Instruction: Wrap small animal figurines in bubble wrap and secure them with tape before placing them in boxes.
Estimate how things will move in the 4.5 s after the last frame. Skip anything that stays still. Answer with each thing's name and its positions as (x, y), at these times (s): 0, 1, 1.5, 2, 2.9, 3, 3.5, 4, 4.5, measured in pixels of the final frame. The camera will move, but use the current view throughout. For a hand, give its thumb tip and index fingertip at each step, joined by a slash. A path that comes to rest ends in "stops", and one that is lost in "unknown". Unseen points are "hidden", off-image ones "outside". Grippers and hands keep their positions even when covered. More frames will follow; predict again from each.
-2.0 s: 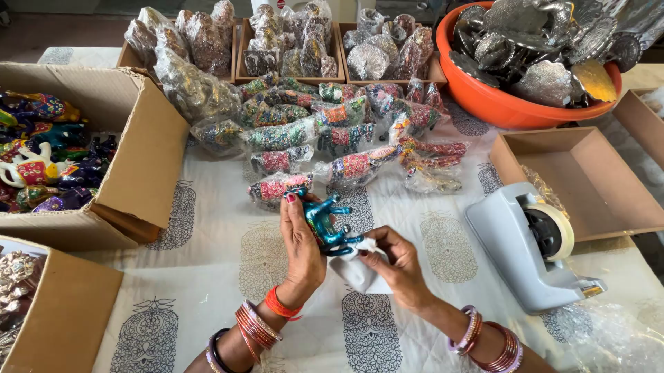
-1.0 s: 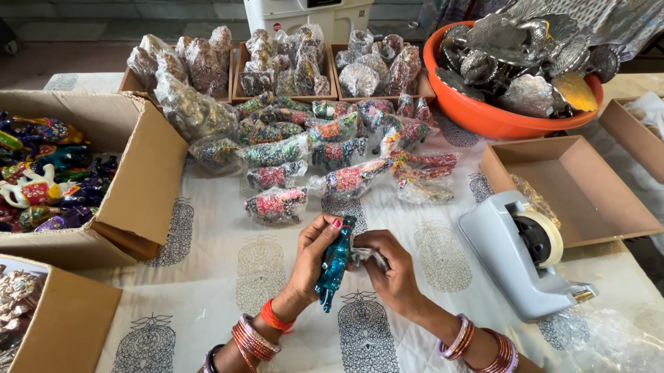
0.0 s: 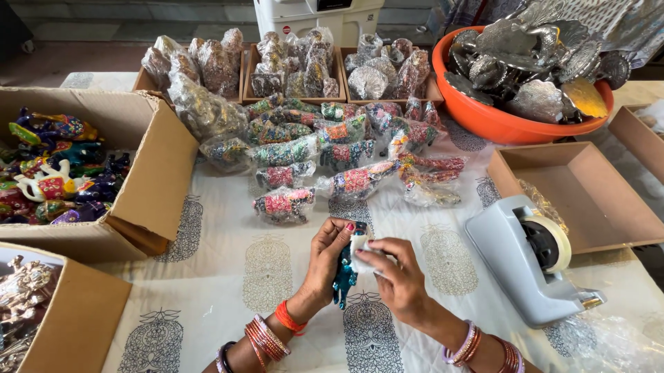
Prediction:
teal painted animal figurine: (345, 269) (360, 281) (358, 278) (351, 255) (376, 270) (377, 267) (373, 278) (365, 249) (373, 245)
white wiping cloth: (362, 254) (382, 236) (365, 249) (368, 237) (388, 240) (388, 237) (399, 240) (385, 257) hidden
left hand: (349, 226)/(353, 228) (367, 253)/(371, 255) (357, 248)/(365, 241) (364, 254)/(350, 229) (389, 282)/(374, 257) (388, 277)/(376, 250) (380, 268)/(377, 260) (373, 257)/(358, 233) (375, 251)/(363, 232)
right hand: (374, 263)/(363, 252) (392, 243)/(382, 222) (370, 257)/(355, 238) (374, 248)/(363, 221) (394, 233)/(381, 231) (400, 229)/(385, 229) (403, 226)/(386, 237) (387, 244)/(380, 220) (394, 244)/(389, 218)

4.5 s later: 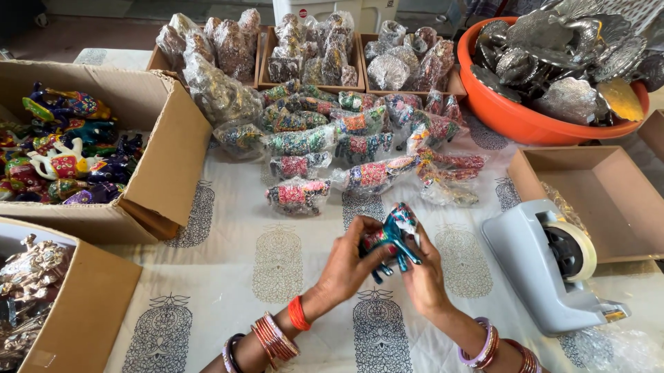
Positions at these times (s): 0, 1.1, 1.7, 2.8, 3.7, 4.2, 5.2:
teal painted animal figurine: (388, 240) (377, 240) (378, 245) (355, 226) (360, 228) (363, 230) (360, 224)
white wiping cloth: hidden (398, 253) (393, 244) (375, 236) (377, 240) (379, 238) (373, 244)
left hand: (391, 247)/(379, 227) (379, 241)/(371, 216) (376, 247)/(367, 219) (349, 224)/(348, 215) (357, 226)/(360, 206) (363, 227)/(367, 208) (359, 224)/(360, 205)
right hand: (410, 241)/(405, 214) (410, 251)/(396, 223) (398, 252)/(384, 234) (382, 281)/(380, 232) (378, 293)/(385, 232) (383, 282)/(389, 226) (378, 289)/(385, 234)

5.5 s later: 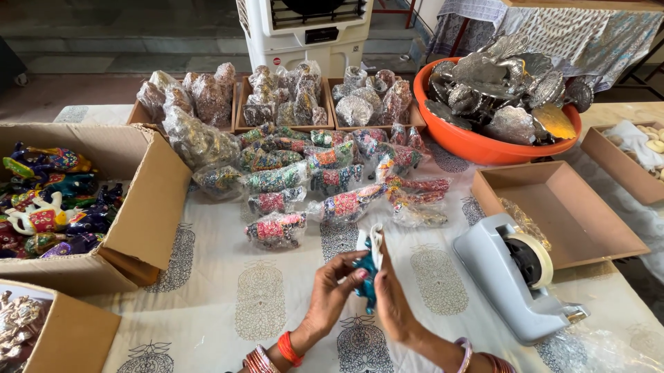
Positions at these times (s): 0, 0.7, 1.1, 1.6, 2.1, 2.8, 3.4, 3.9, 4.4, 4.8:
teal painted animal figurine: (366, 276) (340, 253) (360, 263) (331, 248) (323, 246) (358, 271) (361, 264) (349, 253) (346, 247) (381, 282)
white wiping cloth: (372, 247) (363, 244) (343, 248) (357, 273) (353, 286) (371, 256) (373, 254) (363, 270) (365, 269) (379, 240)
left hand: (365, 275)/(367, 257) (314, 244)/(334, 240) (376, 283)/(364, 245) (355, 267)/(325, 236) (339, 259)/(315, 232) (374, 295)/(350, 254) (369, 281)/(354, 247) (357, 273)/(343, 244) (352, 266)/(338, 236) (388, 303)/(379, 260)
right hand: (385, 274)/(382, 237) (374, 258)/(368, 239) (386, 253)/(366, 253) (361, 295)/(349, 297) (366, 290)/(360, 288) (380, 280)/(365, 261) (382, 274)/(374, 243) (370, 282)/(366, 247) (368, 287)/(362, 250) (400, 253)/(384, 234)

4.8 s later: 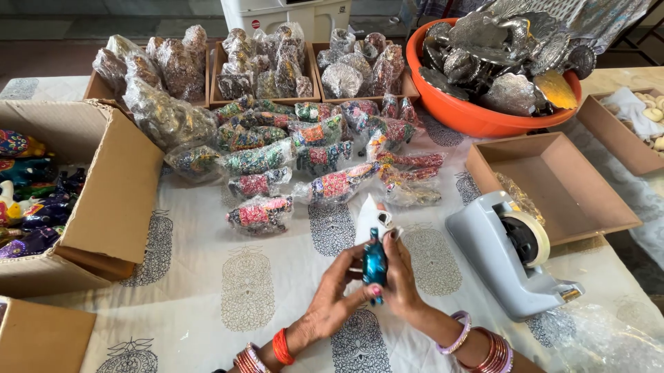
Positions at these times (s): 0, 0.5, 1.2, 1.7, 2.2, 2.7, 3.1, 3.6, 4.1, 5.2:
teal painted animal figurine: (375, 265) (369, 257) (359, 243) (327, 245) (326, 229) (322, 225) (352, 252) (361, 254) (353, 268) (353, 283)
white wiping cloth: (371, 221) (376, 228) (387, 215) (349, 246) (341, 256) (339, 254) (376, 225) (383, 221) (367, 229) (355, 237)
left hand: (381, 288)/(372, 243) (373, 280)/(359, 238) (347, 255)/(339, 223) (340, 248)/(329, 221) (326, 245)/(321, 227) (321, 238)/(307, 210) (348, 257)/(345, 233) (351, 258)/(332, 220) (349, 257)/(348, 244) (349, 257)/(360, 243)
right hand: (394, 235)/(377, 214) (394, 246)/(380, 216) (406, 223)/(380, 214) (356, 266)/(349, 237) (349, 281)/(345, 243) (349, 280)/(345, 240) (380, 254)/(368, 244) (389, 247)/(378, 219) (369, 254)/(351, 239) (362, 257)/(365, 217)

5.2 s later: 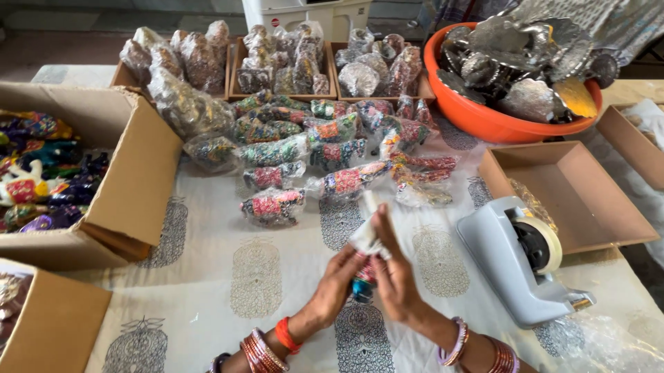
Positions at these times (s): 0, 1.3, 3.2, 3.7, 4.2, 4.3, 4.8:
teal painted animal figurine: (363, 280) (332, 219) hidden hidden hidden hidden hidden
white wiping cloth: (368, 233) (337, 263) (342, 262) (413, 314) stops
left hand: (361, 253)/(372, 241) (305, 220)/(337, 230) unknown
right hand: (374, 254)/(378, 215) (337, 306)/(320, 268) (375, 272)/(362, 248) (636, 365)/(624, 342) outside outside outside

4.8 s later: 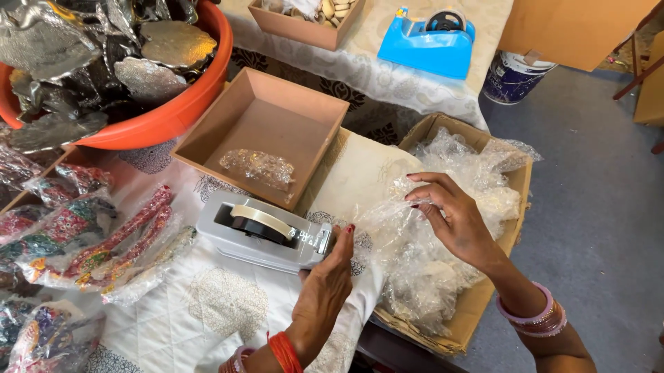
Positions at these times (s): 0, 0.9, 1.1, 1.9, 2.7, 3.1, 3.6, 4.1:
clear bubble wrap sheet: (389, 228) hidden outside outside outside outside outside outside
left hand: (296, 268)/(324, 246) outside outside outside outside outside outside outside
right hand: (421, 206)/(410, 198) outside outside outside outside outside outside outside

